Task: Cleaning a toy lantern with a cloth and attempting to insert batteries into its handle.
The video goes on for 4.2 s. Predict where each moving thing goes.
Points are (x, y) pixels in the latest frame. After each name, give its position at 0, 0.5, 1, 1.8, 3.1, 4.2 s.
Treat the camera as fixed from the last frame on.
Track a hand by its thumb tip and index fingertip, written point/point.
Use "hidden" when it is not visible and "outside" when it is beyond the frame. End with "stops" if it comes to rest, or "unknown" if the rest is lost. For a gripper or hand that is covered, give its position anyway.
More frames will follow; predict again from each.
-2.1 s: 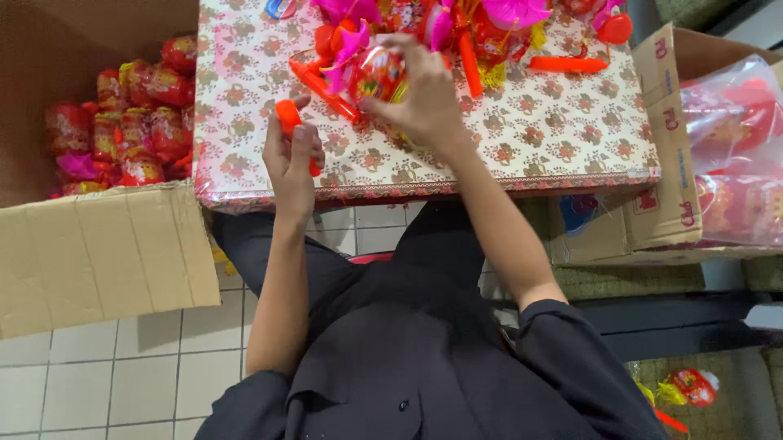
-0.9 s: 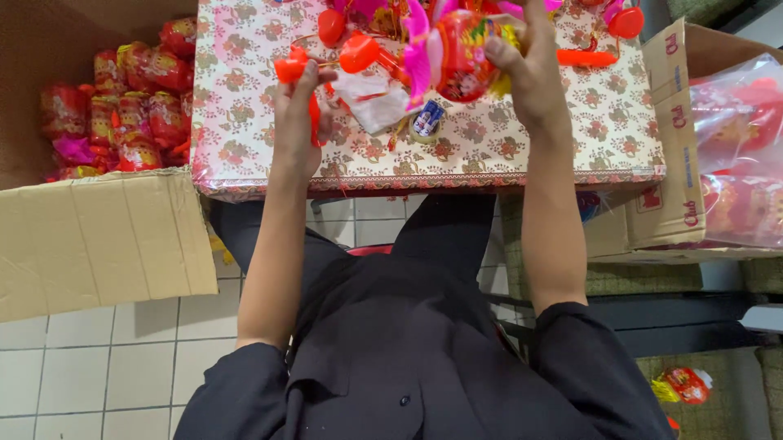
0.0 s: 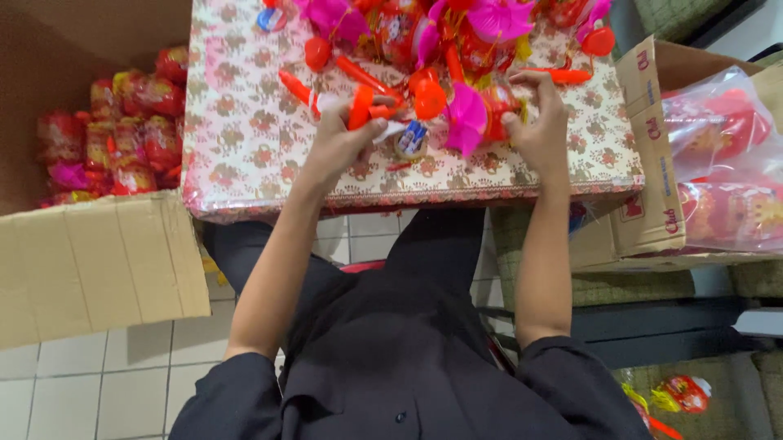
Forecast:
red toy lantern with pink roof and orange handle: (492, 114) (505, 127) (501, 128) (499, 120) (492, 119) (488, 127)
left hand: (387, 121)/(394, 105) (376, 128)/(376, 120) (361, 143)/(356, 178) (371, 140)/(364, 170) (387, 165)/(388, 140) (376, 157)/(362, 145)
right hand: (511, 116)/(512, 81) (397, 134)/(398, 119) (388, 146)/(388, 151) (388, 148)/(394, 152) (404, 160)/(417, 149) (399, 154)/(409, 148)

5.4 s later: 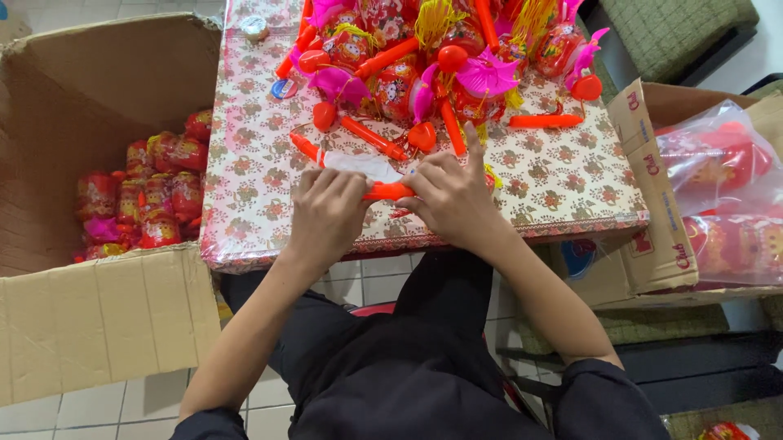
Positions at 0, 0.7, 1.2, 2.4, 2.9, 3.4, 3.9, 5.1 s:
red toy lantern with pink roof and orange handle: (487, 183) (464, 191) (378, 171) (325, 193) (358, 209) (367, 210) (340, 197) (365, 217)
white cloth: (362, 165) (362, 165) hidden (379, 179) (405, 164) (424, 158) (388, 186) (466, 205)
left hand: (377, 191)/(363, 191) (379, 191)/(373, 179) (375, 208)/(342, 173) (327, 214)/(295, 185) (374, 236)/(344, 204) (376, 237)/(351, 206) (326, 215)/(316, 182) (342, 235)/(328, 200)
right hand: (389, 203)/(405, 183) (465, 224)/(449, 157) (374, 212)/(392, 135) (369, 217)/(375, 217) (378, 206)/(392, 153) (418, 186)/(398, 157) (368, 223)/(365, 190) (423, 238)/(414, 225)

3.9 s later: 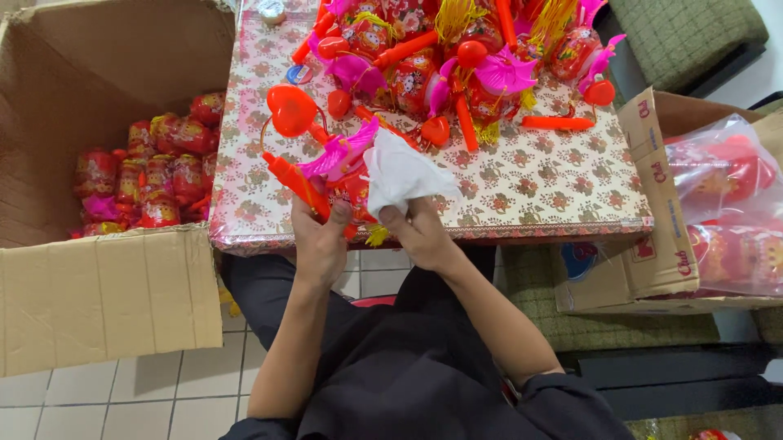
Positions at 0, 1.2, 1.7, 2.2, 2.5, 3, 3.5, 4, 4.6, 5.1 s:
red toy lantern with pink roof and orange handle: (355, 183) (378, 205) (383, 206) (375, 204) (355, 200) (360, 198) (355, 207) (373, 212) (349, 180) (349, 189)
white cloth: (404, 175) (478, 199) (464, 172) (440, 207) (423, 198) (431, 187) (425, 199) (444, 183) (416, 184) (409, 196)
left hand: (341, 200)/(331, 167) (355, 221)/(342, 185) (389, 228)/(349, 190) (390, 234)/(361, 191) (353, 216)/(332, 176) (356, 221)/(330, 185) (379, 224)/(338, 186) (315, 206)/(357, 198) (349, 211)/(314, 180) (322, 208)/(327, 160)
right hand: (381, 211)/(379, 178) (433, 230)/(424, 216) (411, 232)/(402, 215) (395, 227)/(387, 201) (396, 212)/(379, 228) (387, 206)/(400, 160) (396, 196)/(402, 171) (414, 209)/(412, 221) (394, 216)/(390, 184) (374, 219)/(367, 233)

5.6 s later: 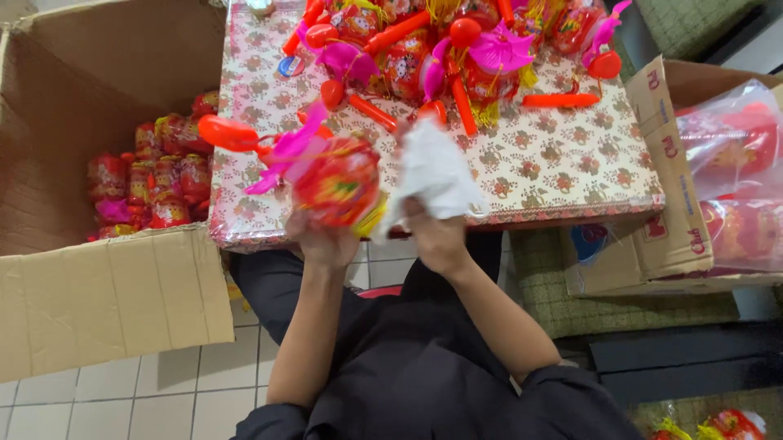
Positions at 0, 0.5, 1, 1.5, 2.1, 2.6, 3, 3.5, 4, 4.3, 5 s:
red toy lantern with pink roof and orange handle: (335, 181) (368, 193) (373, 206) (369, 200) (364, 201) (359, 201) (360, 204) (369, 211) (353, 195) (357, 202) (330, 189)
white cloth: (433, 175) (449, 167) (452, 177) (425, 178) (437, 181) (434, 202) (426, 175) (425, 172) (416, 186) (430, 199) (374, 186)
left hand: (299, 206)/(321, 167) (353, 220)/(320, 186) (363, 218)/(362, 201) (333, 206)/(343, 168) (338, 218)/(336, 165) (348, 225)/(322, 169) (376, 236)/(340, 185) (393, 237)/(359, 196) (333, 219)/(310, 168) (345, 228)/(339, 184) (309, 205)/(357, 168)
right hand: (401, 205)/(409, 196) (399, 201)/(433, 170) (403, 207)/(415, 175) (407, 203)/(404, 169) (416, 206)/(405, 190) (387, 228)/(396, 163) (400, 205)/(400, 177) (404, 186)/(395, 181) (377, 227)/(394, 199) (380, 230)/(400, 193) (357, 228)/(386, 172)

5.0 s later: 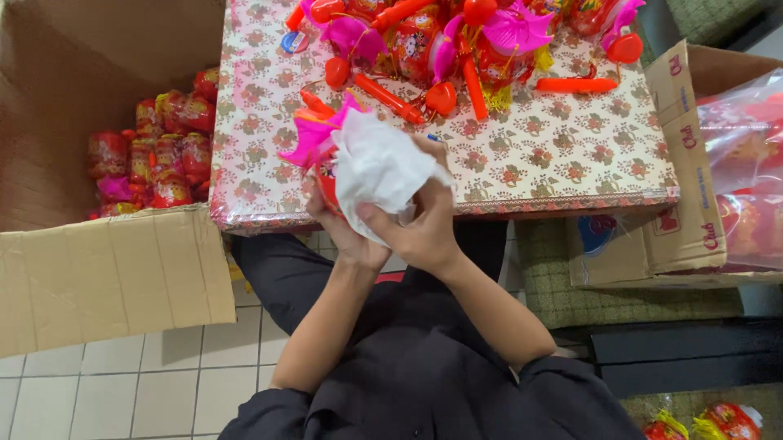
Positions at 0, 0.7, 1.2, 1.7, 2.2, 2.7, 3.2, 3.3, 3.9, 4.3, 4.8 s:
red toy lantern with pink roof and orange handle: (333, 171) (378, 203) (364, 207) (358, 200) (364, 201) (342, 199) (368, 176) (368, 178) (360, 187) (356, 184) (325, 146)
white cloth: (379, 169) (464, 187) (447, 184) (407, 263) (444, 207) (430, 181) (406, 234) (401, 252) (452, 192) (446, 187) (417, 119)
left hand: (311, 187)/(362, 150) (331, 226)/(347, 181) (328, 215)/(332, 165) (320, 202)/(318, 145) (378, 234)/(325, 161) (326, 222)/(306, 168) (316, 183)/(311, 144) (334, 196)/(321, 147) (340, 204)/(346, 154) (344, 203)/(327, 149) (273, 150)/(296, 121)
right hand: (361, 212)/(392, 154) (389, 213)/(401, 165) (402, 212)/(390, 188) (380, 226)/(375, 196) (410, 211)/(405, 158) (365, 187)/(369, 172) (369, 223)/(403, 172) (375, 218)/(405, 180) (386, 183)/(411, 167) (388, 169)/(393, 150) (382, 115)/(388, 137)

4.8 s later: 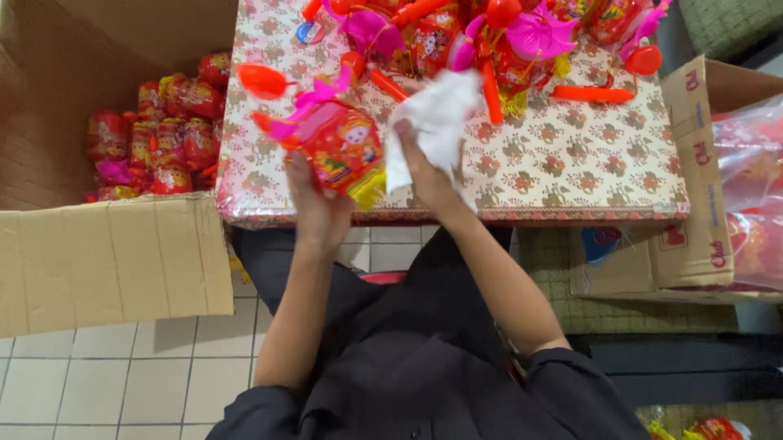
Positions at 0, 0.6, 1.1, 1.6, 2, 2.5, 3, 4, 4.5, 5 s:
red toy lantern with pink roof and orange handle: (340, 144) (313, 144) outside outside outside outside outside outside outside hidden
white cloth: (436, 122) (339, 133) stops
red toy lantern with pink roof and orange handle: (382, 5) (382, 5) (382, 5) (382, 5) (382, 5) (382, 5) outside outside outside outside
left hand: (290, 147)/(313, 118) (286, 137)/(257, 117) outside outside outside (358, 11)/outside (342, 30)/outside (351, 0)/(348, 5) (365, 18)/(360, 5) (401, 33)/outside
right hand: (403, 117)/(404, 139) (324, 105)/(318, 51) outside outside outside outside outside outside outside outside

